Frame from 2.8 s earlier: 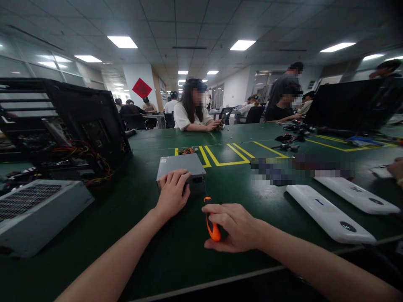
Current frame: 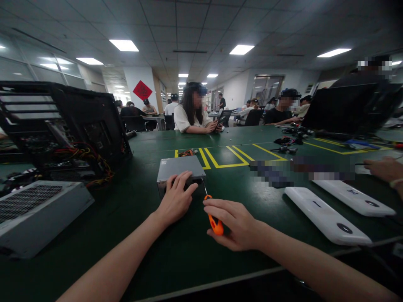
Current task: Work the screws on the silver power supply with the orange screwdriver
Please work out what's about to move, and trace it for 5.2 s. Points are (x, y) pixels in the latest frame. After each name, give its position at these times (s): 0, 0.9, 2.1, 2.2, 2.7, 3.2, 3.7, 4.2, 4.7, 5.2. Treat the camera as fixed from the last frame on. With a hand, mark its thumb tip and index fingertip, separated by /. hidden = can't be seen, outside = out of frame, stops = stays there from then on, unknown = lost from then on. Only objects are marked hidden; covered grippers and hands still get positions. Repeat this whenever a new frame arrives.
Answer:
right hand: (210, 233)/(206, 213) (212, 230)/(207, 211) (211, 230)/(211, 210) (211, 228)/(206, 209) (211, 234)/(205, 210) (207, 243)/(204, 217) (209, 241)/(211, 216) (212, 243)/(210, 214) (212, 245)/(211, 215) (214, 241)/(209, 215)

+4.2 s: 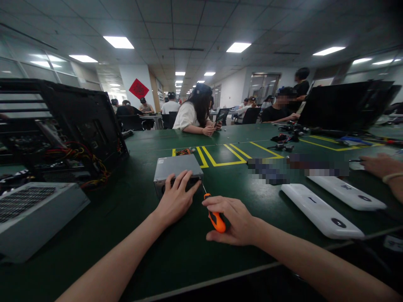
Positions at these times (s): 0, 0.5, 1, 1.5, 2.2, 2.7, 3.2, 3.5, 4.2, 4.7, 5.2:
orange and black screwdriver: (213, 213) (212, 214) (213, 212) (210, 214) (215, 216) (205, 218) (205, 218) (207, 217) (218, 211) (217, 211) (212, 213)
left hand: (191, 194)/(200, 182) (190, 194)/(201, 183) (191, 194)/(200, 182) (191, 194)/(200, 182) (191, 194)/(201, 182) (191, 196)/(197, 189) (190, 196)/(197, 189) (190, 195)/(196, 189) (186, 189)/(192, 185) (188, 190)/(193, 185) (188, 189)/(193, 178)
right hand: (209, 241)/(207, 212) (209, 244)/(208, 213) (211, 240)/(206, 214) (210, 241)/(203, 215) (214, 242)/(208, 217) (209, 245)/(200, 223) (207, 244)/(199, 222) (208, 241)/(200, 220) (217, 226)/(211, 215) (218, 232)/(210, 216) (213, 238)/(209, 218)

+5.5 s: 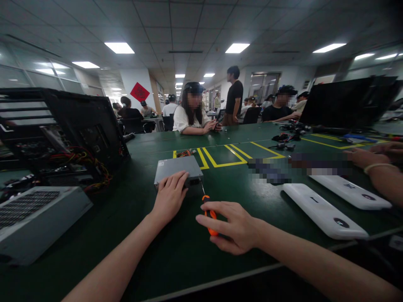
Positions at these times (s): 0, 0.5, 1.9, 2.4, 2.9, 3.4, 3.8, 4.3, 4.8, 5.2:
orange and black screwdriver: (210, 216) (212, 222) (214, 217) (216, 209) (213, 214) (214, 215) (209, 211) (213, 212) (212, 215) (211, 220)
left hand: (185, 188)/(189, 174) (181, 189)/(187, 176) (203, 202)/(210, 196) (204, 196)/(211, 188) (205, 198)/(212, 192) (204, 198)/(210, 192) (202, 197)/(208, 186) (204, 196)/(209, 195) (206, 192)/(212, 193) (205, 189)/(206, 196)
right hand: (213, 240)/(203, 220) (214, 249)/(205, 227) (210, 245)/(204, 226) (209, 223)/(207, 209) (209, 230)/(210, 215) (208, 235)/(209, 216) (210, 226)/(207, 211) (214, 238)/(203, 217) (214, 241)/(205, 219) (209, 250)/(202, 225)

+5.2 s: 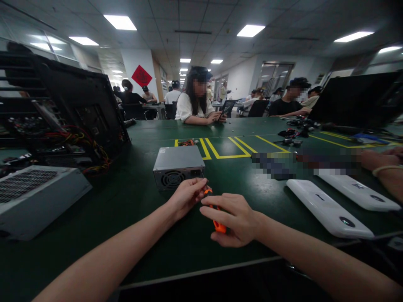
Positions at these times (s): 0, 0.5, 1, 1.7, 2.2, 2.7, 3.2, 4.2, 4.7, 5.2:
orange and black screwdriver: (214, 211) (214, 211) (214, 212) (216, 211) (216, 213) (214, 210) (216, 206) (221, 198) (217, 202) (221, 198)
left hand: (208, 179)/(209, 186) (210, 178)/(208, 187) (209, 177)/(209, 187) (210, 176)/(207, 189) (211, 177)/(206, 189) (209, 176)/(206, 187) (188, 171)/(192, 167) (185, 171)/(189, 166) stops
right hand: (211, 240)/(204, 214) (208, 233)/(204, 214) (201, 235)/(206, 218) (202, 218)/(208, 214) (202, 219)/(208, 215) (213, 241)/(204, 219) (214, 230)/(216, 212) (223, 203)/(214, 196) (226, 208)/(211, 200) (218, 204)/(215, 200)

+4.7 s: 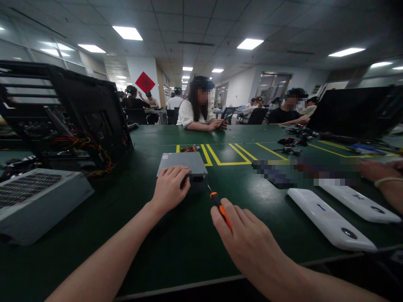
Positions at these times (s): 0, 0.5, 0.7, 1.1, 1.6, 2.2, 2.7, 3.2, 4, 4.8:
orange and black screwdriver: (221, 211) (225, 207) (222, 211) (225, 208) (221, 213) (228, 206) (227, 206) (228, 208) (226, 212) (226, 214)
left hand: (188, 178)/(192, 173) (188, 181)/(192, 173) (189, 181)/(192, 173) (190, 183)/(192, 173) (190, 182)/(191, 172) (195, 187)/(198, 178) (197, 202)/(207, 182) (197, 201)/(205, 181) (197, 200)/(205, 181) (197, 190)/(201, 190)
right hand: (230, 217)/(215, 208) (222, 213)/(218, 208) (224, 219)/(214, 212) (219, 216)/(215, 208) (225, 216)/(220, 205) (226, 209)/(222, 201) (227, 210)/(223, 200) (228, 210)/(222, 201) (221, 216)/(218, 207) (225, 212)/(220, 206)

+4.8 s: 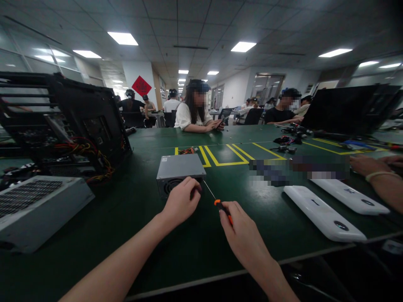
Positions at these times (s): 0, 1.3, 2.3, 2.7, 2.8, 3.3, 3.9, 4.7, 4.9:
orange and black screwdriver: (225, 212) (208, 217) (206, 213) (204, 221) (204, 222) (204, 222) (205, 219) (202, 213) (203, 210)
left hand: (196, 190)/(201, 190) (201, 196)/(207, 192) (200, 192)/(206, 187) (199, 187)/(206, 191) (199, 187)/(205, 191) (201, 186)/(202, 192) (201, 187)/(197, 195) (199, 183)/(197, 193) (199, 181)/(199, 192)
right hand: (224, 211)/(219, 205) (211, 219)/(206, 208) (208, 214)/(203, 202) (197, 217)/(200, 207) (198, 212)/(200, 211) (201, 208)/(198, 210) (202, 207)/(195, 209) (200, 228)/(191, 209) (199, 224)/(195, 208)

